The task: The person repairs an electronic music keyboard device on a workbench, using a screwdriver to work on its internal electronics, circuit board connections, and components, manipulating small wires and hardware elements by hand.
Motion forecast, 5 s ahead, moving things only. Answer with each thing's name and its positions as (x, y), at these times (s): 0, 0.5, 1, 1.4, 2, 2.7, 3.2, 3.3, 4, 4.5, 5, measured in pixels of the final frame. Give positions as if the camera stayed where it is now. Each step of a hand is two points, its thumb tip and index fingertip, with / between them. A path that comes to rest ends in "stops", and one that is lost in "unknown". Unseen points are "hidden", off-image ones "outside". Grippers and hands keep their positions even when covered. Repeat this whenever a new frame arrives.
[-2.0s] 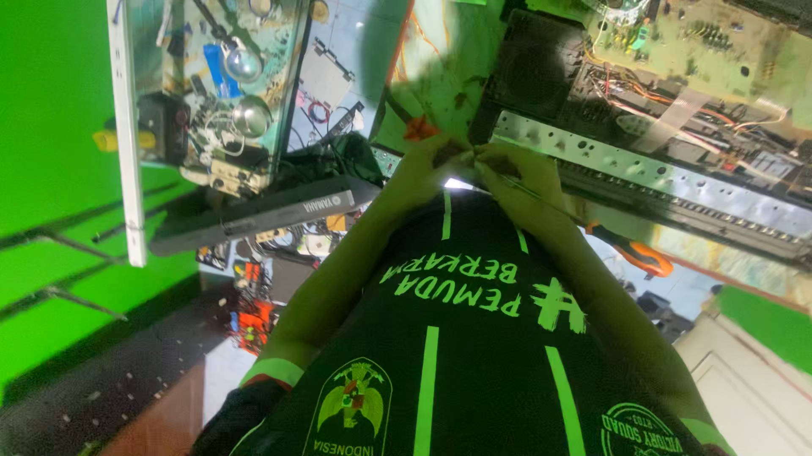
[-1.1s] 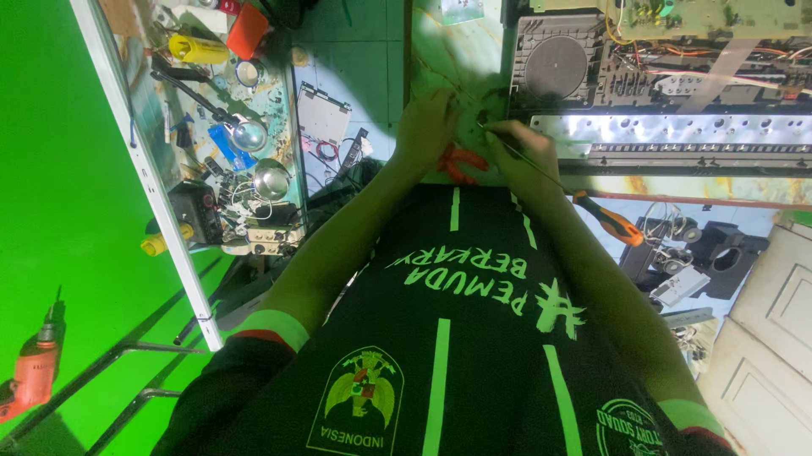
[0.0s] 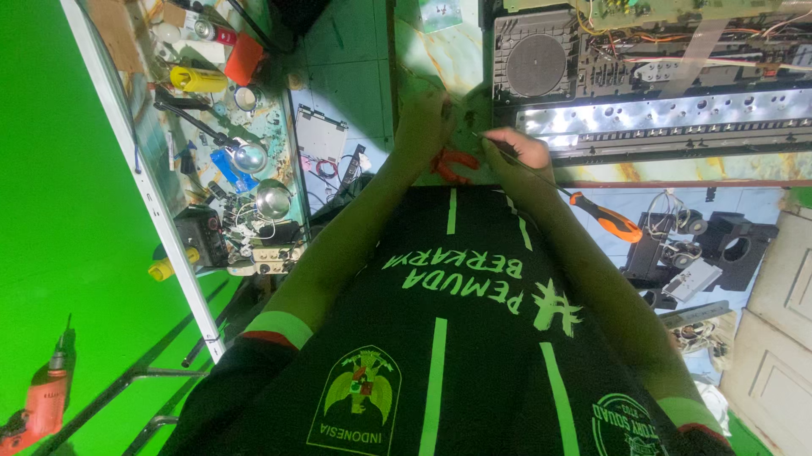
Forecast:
long screwdriver with orange and black handle: (576, 198) (578, 195) (622, 220) (664, 295) (776, 429) outside (807, 439) outside outside outside outside
small metal screw: hidden hidden (481, 114) (516, 156) (635, 231) (620, 267) (629, 239) (633, 235) hidden hidden hidden
left hand: (453, 115)/(447, 112) (451, 109)/(451, 100) (481, 121)/(477, 115) (507, 160)/(504, 156) (623, 228)/(629, 221) (611, 261)/(619, 256) (618, 235)/(628, 227) (620, 231)/(629, 227) (703, 196)/(706, 184) (695, 171)/(704, 161) (714, 163)/(723, 157)
right hand: (486, 149)/(480, 145) (487, 146)/(481, 141) (507, 144)/(506, 133) (540, 180)/(543, 169) (663, 264)/(669, 259) (644, 296)/(647, 290) (663, 274)/(665, 267) (667, 269)/(670, 262) (740, 215)/(746, 216) (751, 174)/(752, 167) (765, 160)/(766, 153)

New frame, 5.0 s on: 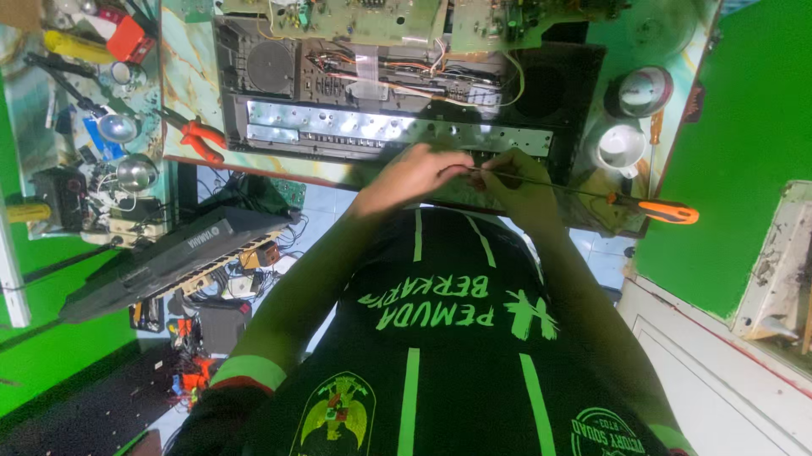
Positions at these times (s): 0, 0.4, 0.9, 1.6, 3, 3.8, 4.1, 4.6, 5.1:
long screwdriver with orange and black handle: (613, 199) (618, 199) (615, 199) (571, 201) (546, 199) (533, 190) (540, 191) (544, 194) (546, 194)
left hand: (463, 172)/(472, 168) (473, 169)/(484, 150) (475, 172)/(489, 144) (444, 186)/(445, 155) (443, 184)/(450, 153) (438, 171)/(450, 146) (441, 170)/(452, 146) (445, 191)/(459, 155) (447, 191)/(457, 156)
right hand: (486, 173)/(488, 167) (491, 171)/(492, 166) (490, 170)/(492, 165) (477, 160)/(482, 155) (469, 158)/(474, 152) (466, 155)/(470, 150) (467, 156)/(472, 151) stops

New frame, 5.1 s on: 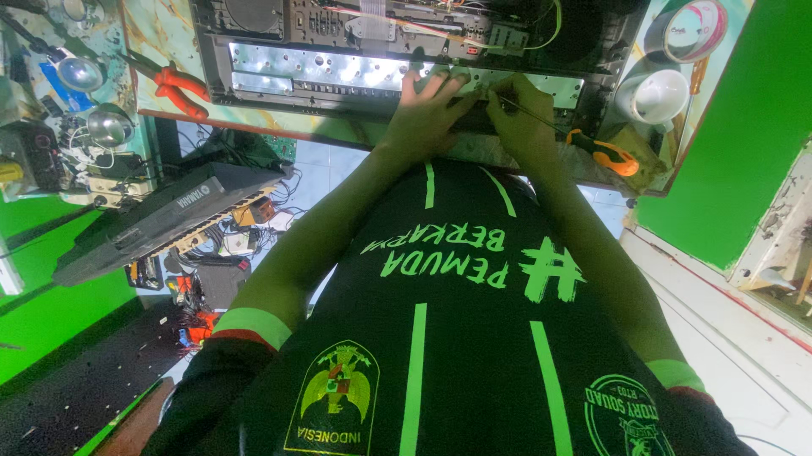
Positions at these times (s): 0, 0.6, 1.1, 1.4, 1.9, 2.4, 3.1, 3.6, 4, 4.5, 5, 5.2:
long screwdriver with orange and black handle: (574, 136) (576, 135) (574, 139) (577, 140) (561, 128) (531, 115) (508, 134) (503, 126) (512, 90) (521, 79) (511, 83) (517, 80)
left hand: (459, 137)/(473, 95) (464, 108)/(468, 76) (479, 83)/(476, 77) (475, 80)/(476, 76) (483, 84)/(475, 79) (481, 125)/(481, 92) (496, 124)/(514, 115) (496, 106)/(486, 125) (499, 110)/(513, 82) (511, 93)/(527, 59) (506, 81)/(532, 56) (506, 81)/(530, 60)
right hand: (490, 97)/(495, 91) (491, 95)/(496, 89) (490, 97)/(495, 90) (491, 97)/(497, 92) (486, 98)/(491, 91) (482, 108)/(489, 97) (489, 119)/(485, 86) (522, 139)/(513, 100) (517, 108)/(527, 78) (521, 84)/(533, 44) (518, 83)/(530, 48) (521, 91)/(520, 52)

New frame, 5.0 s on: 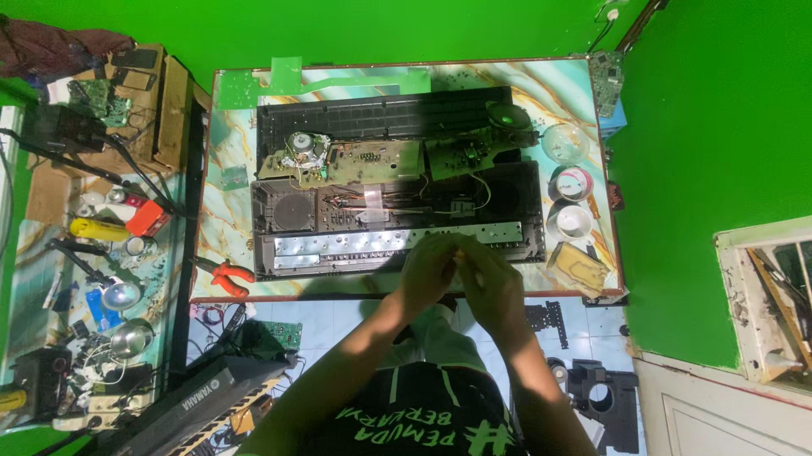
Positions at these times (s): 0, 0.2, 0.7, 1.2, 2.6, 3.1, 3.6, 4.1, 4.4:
long screwdriver with orange and black handle: (457, 257) (460, 254) (467, 247) (475, 240) (461, 235) (466, 243) (465, 242) (462, 230) (457, 232)
left hand: (455, 255)/(466, 239) (455, 255)/(467, 241) (457, 253)/(467, 233) (474, 246)/(472, 227) (461, 244)/(460, 228) (461, 248)/(465, 230) (461, 247)/(467, 237) (455, 239)/(456, 225) (459, 241)/(455, 229)
right hand: (460, 257)/(460, 237) (464, 261)/(456, 239) (477, 254)/(466, 232) (490, 242)/(481, 216) (462, 240)/(456, 224) (462, 249)/(455, 229) (459, 245)/(455, 229) (465, 235)/(456, 219) (455, 241)/(453, 222)

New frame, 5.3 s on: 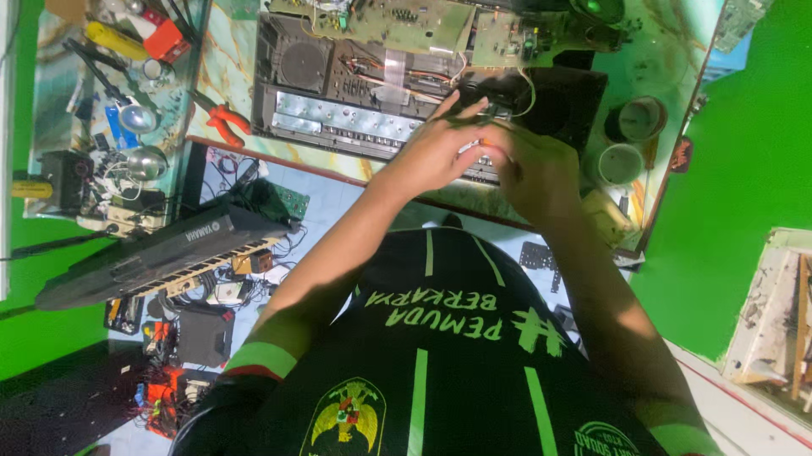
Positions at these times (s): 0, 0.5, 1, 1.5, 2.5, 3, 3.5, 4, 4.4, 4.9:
long screwdriver with orange and black handle: (483, 142) (475, 146) (485, 141) (496, 140) (489, 144) (453, 133) (459, 157) (460, 160) (461, 162) (490, 185)
left hand: (485, 155)/(493, 145) (477, 154)/(489, 140) (479, 152)/(481, 140) (487, 150)/(501, 133) (482, 154)/(487, 138) (461, 139)/(465, 135) (467, 163)/(474, 155) (460, 168)/(463, 155) (460, 170)/(467, 159) (461, 196)/(456, 195)
right hand: (487, 146)/(483, 129) (483, 151)/(471, 127) (484, 150)/(491, 134) (491, 150)/(497, 135) (473, 158)/(491, 133) (477, 166)/(486, 152) (480, 167)/(484, 158) (481, 165)/(485, 156) (477, 170)/(482, 161) (513, 169)/(512, 172)

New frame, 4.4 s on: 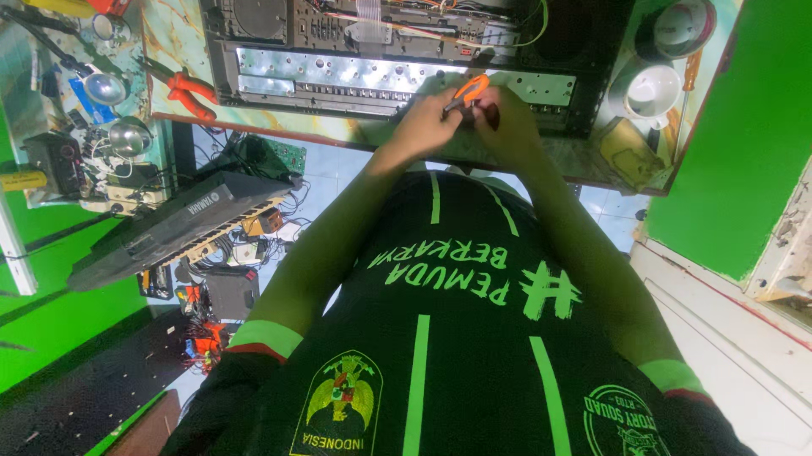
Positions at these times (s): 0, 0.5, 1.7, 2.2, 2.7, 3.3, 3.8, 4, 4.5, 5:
long screwdriver with orange and black handle: (457, 103) (488, 129) (335, 136) (312, 132) (319, 147) (295, 158) (273, 155) (273, 158) (281, 157) (340, 199)
left hand: (457, 112)/(464, 99) (457, 144)/(452, 144) (204, 147)/(214, 150) (192, 135)/(191, 124) (189, 78)/(185, 62) (206, 66)/(195, 55) (197, 59)/(193, 40) (191, 69)/(190, 47) (165, 54)/(174, 48) (252, 74)/(270, 79)
right hand: (475, 111)/(480, 100) (515, 107)/(514, 111) (249, 144)/(236, 144) (205, 131)/(197, 123) (224, 89)/(227, 86) (220, 88)/(223, 83) (199, 84)/(201, 82) (196, 76)/(206, 82) (193, 60)/(191, 53) (268, 90)/(271, 80)

